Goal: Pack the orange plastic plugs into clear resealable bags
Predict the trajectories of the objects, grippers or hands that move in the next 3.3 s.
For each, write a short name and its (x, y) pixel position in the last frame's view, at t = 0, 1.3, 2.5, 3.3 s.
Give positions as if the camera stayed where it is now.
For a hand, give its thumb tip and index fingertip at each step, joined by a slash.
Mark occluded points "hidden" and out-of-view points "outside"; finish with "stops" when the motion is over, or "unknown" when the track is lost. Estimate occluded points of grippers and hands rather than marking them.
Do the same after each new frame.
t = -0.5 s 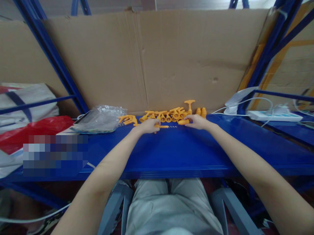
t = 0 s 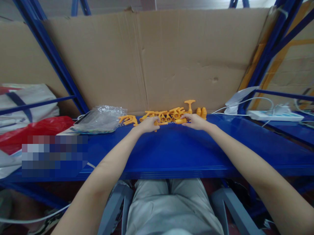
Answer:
orange T-handle corkscrew: (160, 124) (164, 119) stops
orange plastic corkscrew sleeve: (181, 121) (177, 117) (175, 118) (175, 118)
left hand: (157, 126)/(159, 123) (162, 121)/(163, 118) (163, 119)/(159, 117) (165, 118)/(161, 117)
right hand: (182, 124)/(179, 119) (177, 120)/(175, 114) (176, 120)/(178, 117) (176, 114)/(179, 120)

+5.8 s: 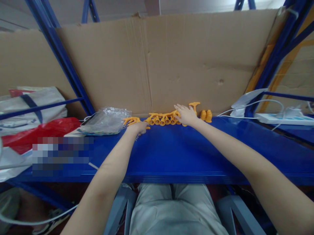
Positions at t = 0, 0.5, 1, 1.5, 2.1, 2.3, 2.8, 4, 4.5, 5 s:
orange T-handle corkscrew: (142, 131) (145, 131) (147, 132) (147, 131) (149, 133) (151, 134) (160, 133) (164, 123) (168, 123) (169, 121)
orange plastic corkscrew sleeve: (209, 119) (209, 119) (209, 119) (210, 120) (211, 122) (210, 122) (209, 120) (187, 120) (183, 121) (181, 120)
right hand: (178, 115)/(175, 105) (211, 117)/(211, 110) (213, 118)/(214, 107) (211, 117)/(212, 115) (210, 117)/(213, 116) (209, 120)/(210, 117) (206, 124)/(207, 120) (185, 123)/(183, 119) (182, 123)/(178, 118) (183, 122)/(178, 117)

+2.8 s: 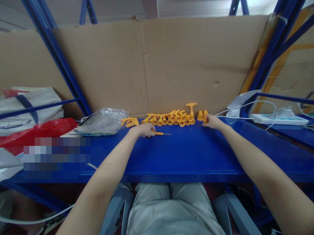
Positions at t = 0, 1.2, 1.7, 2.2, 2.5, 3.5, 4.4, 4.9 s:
orange T-handle corkscrew: (157, 133) (161, 124) (165, 124) (166, 122) (165, 122) (163, 121) stops
orange plastic corkscrew sleeve: (206, 120) (184, 120) (180, 121) (178, 121) (179, 121) (176, 120) stops
left hand: (153, 135)/(155, 133) (159, 126)/(160, 127) (163, 126)/(164, 126) (165, 125)/(165, 123) (164, 124)/(165, 121) (165, 122)/(161, 119) stops
right hand: (203, 124)/(203, 120) (182, 123)/(180, 120) (179, 124)/(175, 118) (180, 122)/(175, 118) (178, 123)/(174, 118) (178, 120)/(176, 120) (179, 115)/(181, 126) (177, 121)/(176, 119)

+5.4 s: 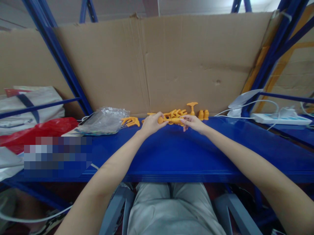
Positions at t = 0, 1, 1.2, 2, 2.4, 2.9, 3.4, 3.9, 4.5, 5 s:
orange T-handle corkscrew: (163, 120) (169, 121) (169, 121) (172, 106) (166, 107) (167, 114) hidden hidden hidden hidden
orange plastic corkscrew sleeve: (176, 120) (180, 119) (180, 118) (184, 107) (174, 107) (172, 115) hidden hidden hidden hidden
orange T-handle corkscrew: (135, 121) (136, 122) (139, 125) (145, 131) stops
left hand: (166, 122)/(162, 118) (137, 125)/(136, 121) (138, 126)/(137, 122) (146, 127)/(145, 126) stops
right hand: (178, 119)/(177, 121) (181, 118)/(183, 114) (181, 118)/(183, 114) (183, 108)/(185, 102) (171, 110)/(168, 105) (170, 116)/(165, 115) (167, 118)/(164, 113) (199, 109)/(199, 105) (200, 116)/(203, 113) (198, 120)/(201, 116)

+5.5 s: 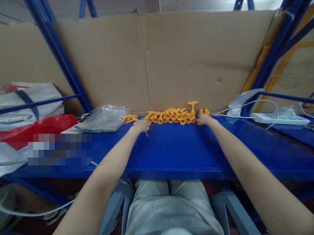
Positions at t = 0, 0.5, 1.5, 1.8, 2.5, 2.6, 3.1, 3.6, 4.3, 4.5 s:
orange T-handle corkscrew: (146, 130) (147, 132) (163, 132) (164, 126) (163, 119) stops
orange plastic corkscrew sleeve: (199, 122) (200, 124) (196, 121) (192, 119) (182, 117) (180, 118) stops
left hand: (147, 127)/(146, 125) (150, 126)/(147, 126) (162, 135)/(160, 132) (161, 128)/(161, 125) (162, 121)/(161, 116) (163, 122)/(163, 117) stops
right hand: (196, 120)/(199, 116) (198, 122)/(199, 118) (193, 125)/(194, 123) (192, 121)/(188, 117) (181, 120)/(177, 115) (180, 120)/(175, 116) (181, 121)/(176, 112) (179, 113)/(181, 120) (180, 112)/(183, 122) (182, 110)/(183, 124)

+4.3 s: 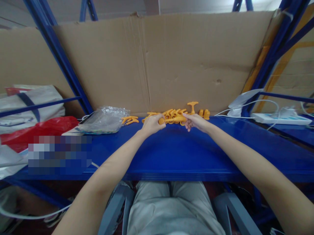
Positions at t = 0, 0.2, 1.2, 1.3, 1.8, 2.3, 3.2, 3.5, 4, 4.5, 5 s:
right hand: (181, 113)/(183, 123) (182, 111)/(183, 125) (180, 119)/(178, 115) (181, 122)/(179, 112) (180, 120)/(178, 115) (179, 116)/(181, 122) (179, 113)/(183, 121) (179, 113)/(184, 122) (180, 113)/(183, 123) (180, 113)/(182, 125) (176, 121)/(175, 120)

